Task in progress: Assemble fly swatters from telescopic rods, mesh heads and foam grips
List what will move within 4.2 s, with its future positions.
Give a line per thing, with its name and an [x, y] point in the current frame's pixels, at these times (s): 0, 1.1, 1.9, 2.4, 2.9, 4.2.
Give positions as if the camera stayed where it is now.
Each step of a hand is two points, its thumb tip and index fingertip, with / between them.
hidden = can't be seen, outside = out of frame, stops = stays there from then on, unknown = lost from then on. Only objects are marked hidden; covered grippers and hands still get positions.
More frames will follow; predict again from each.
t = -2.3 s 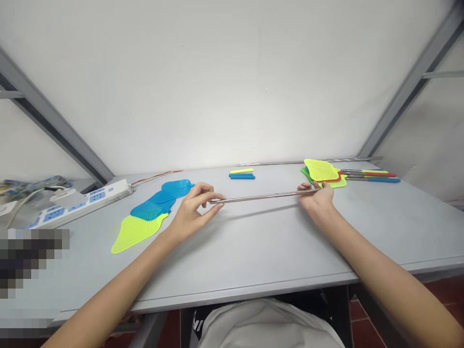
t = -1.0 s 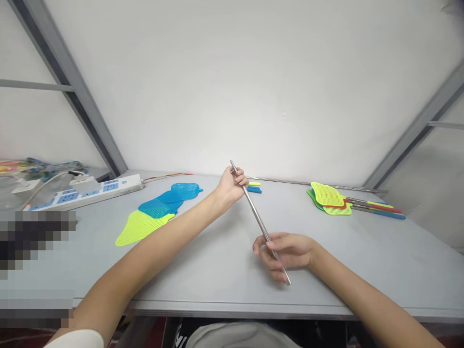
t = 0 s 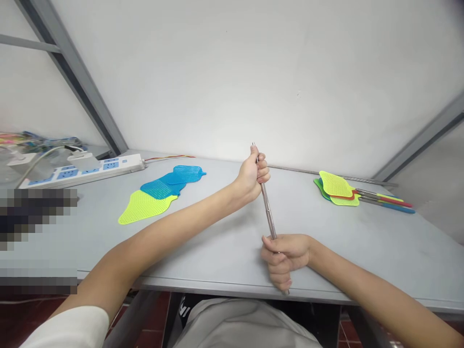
silver telescopic metal rod: [270, 218] [271, 216] [272, 218] [271, 207] [277, 213] [281, 236]
left hand: [254, 140]/[261, 159] [247, 146]/[258, 163] [250, 151]/[261, 167] [247, 148]/[257, 160] [245, 159]/[257, 168] [240, 192]/[247, 199]
right hand: [263, 236]/[285, 259] [264, 238]/[286, 255] [263, 239]/[287, 254] [274, 216]/[273, 240] [275, 203]/[275, 214] [268, 221]/[274, 228]

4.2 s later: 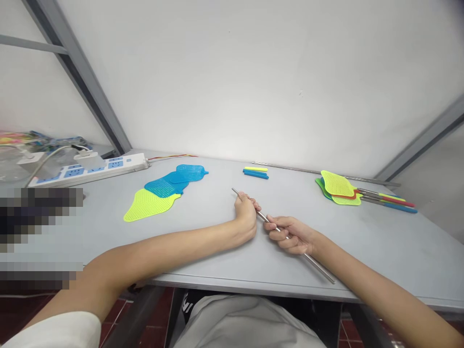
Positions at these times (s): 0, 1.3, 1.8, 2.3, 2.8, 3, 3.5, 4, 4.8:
left hand: [242, 191]/[248, 198] [246, 195]/[253, 204] [246, 195]/[254, 204] [247, 198]/[254, 207] [247, 200]/[255, 208] [247, 201]/[254, 210] [247, 201]/[254, 210] [252, 197]/[258, 205] [259, 183]/[265, 193]
right hand: [269, 220]/[275, 227] [269, 221]/[269, 228] [269, 219]/[264, 230] [268, 221]/[264, 231] [268, 222]/[266, 232] [267, 222]/[268, 232] [267, 221]/[271, 230] [269, 220]/[268, 230] [273, 210]/[274, 220]

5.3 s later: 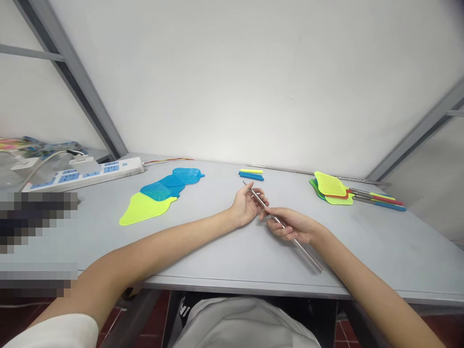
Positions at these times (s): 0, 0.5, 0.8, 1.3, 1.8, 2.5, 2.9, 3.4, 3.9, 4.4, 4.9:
left hand: [254, 184]/[261, 191] [251, 178]/[253, 183] [248, 176]/[250, 179] [249, 182]/[249, 180] [249, 186]/[249, 184] [250, 190]/[250, 189] [250, 192]/[250, 190] [252, 195]/[248, 192] [252, 197]/[248, 195] stops
right hand: [268, 209]/[267, 219] [266, 213]/[260, 221] [266, 214]/[260, 222] [265, 217]/[259, 222] [266, 219]/[262, 225] [266, 218]/[270, 225] [266, 219]/[271, 226] stops

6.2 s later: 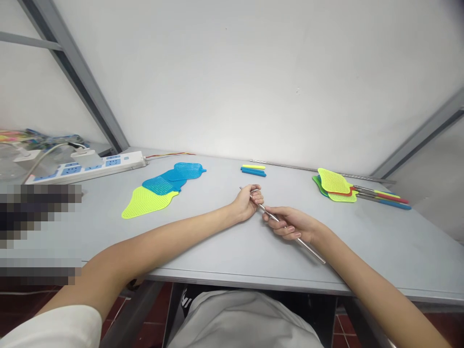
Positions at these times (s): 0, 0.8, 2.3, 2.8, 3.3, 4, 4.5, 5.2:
left hand: [260, 189]/[258, 187] [261, 189]/[258, 188] [259, 198]/[256, 194] [260, 200]/[256, 197] [261, 197]/[257, 193] [261, 196]/[258, 192] [261, 194]/[259, 192] [258, 185]/[265, 190]

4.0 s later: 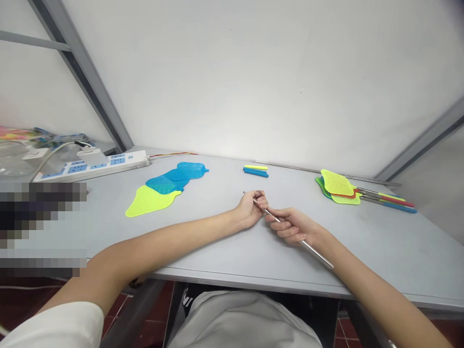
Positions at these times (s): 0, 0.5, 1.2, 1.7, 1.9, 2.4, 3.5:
left hand: [263, 197]/[260, 193] [264, 195]/[261, 192] [260, 186]/[267, 191] [261, 189]/[270, 193] [263, 190]/[273, 196] [266, 192]/[277, 199] [270, 195]/[285, 205]

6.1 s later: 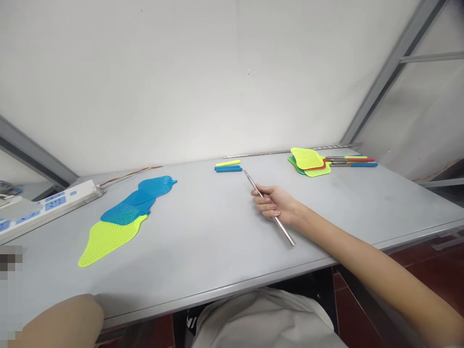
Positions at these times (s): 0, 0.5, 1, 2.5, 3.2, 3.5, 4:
silver telescopic metal rod: [269, 208] [259, 211] [244, 217] [237, 225] [238, 221] [239, 219] [237, 211]
right hand: [256, 187]/[259, 193] [241, 199]/[242, 210] [225, 216]/[220, 226] [236, 228]/[237, 237] [237, 224]/[234, 234] [244, 223]/[238, 227] [251, 205]/[246, 213]

